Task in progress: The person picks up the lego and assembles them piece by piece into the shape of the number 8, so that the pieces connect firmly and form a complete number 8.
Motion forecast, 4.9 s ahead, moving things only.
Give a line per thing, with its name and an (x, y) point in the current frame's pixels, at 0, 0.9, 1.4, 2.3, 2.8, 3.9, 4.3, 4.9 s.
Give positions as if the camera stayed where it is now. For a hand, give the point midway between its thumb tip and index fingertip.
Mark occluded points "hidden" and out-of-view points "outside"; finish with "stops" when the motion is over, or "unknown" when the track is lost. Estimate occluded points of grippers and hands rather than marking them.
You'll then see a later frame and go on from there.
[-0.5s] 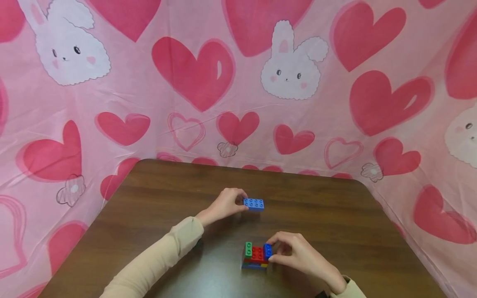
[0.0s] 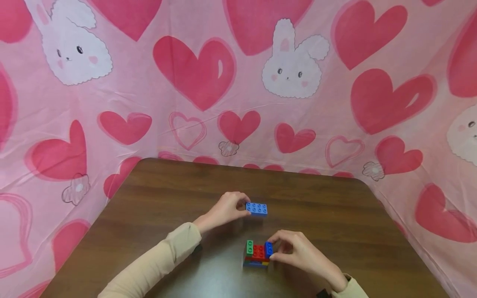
light blue 2x4 lego brick: (257, 209) (257, 221) (260, 228) (263, 236) (262, 240) (261, 244) stops
left hand: (251, 210) (251, 223) (253, 231) (256, 239) (255, 243) (253, 249) stops
right hand: (269, 254) (273, 247) (274, 239) (273, 241) (273, 245) (270, 250) stops

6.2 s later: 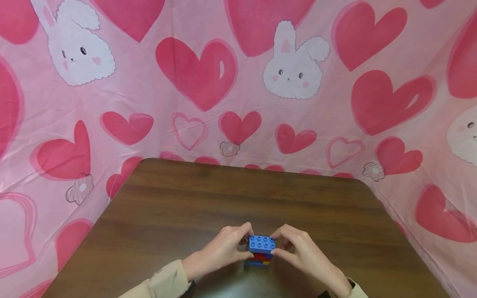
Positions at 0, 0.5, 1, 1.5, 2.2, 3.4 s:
light blue 2x4 lego brick: (262, 243) (261, 245) (260, 245) (261, 244) (258, 229) (250, 214)
multicolored lego assembly: (259, 259) (259, 259) (259, 259) (259, 259) (257, 249) (248, 232)
left hand: (253, 252) (254, 251) (252, 252) (252, 251) (250, 233) (239, 219)
right hand: (271, 250) (271, 250) (271, 251) (271, 250) (266, 232) (258, 220)

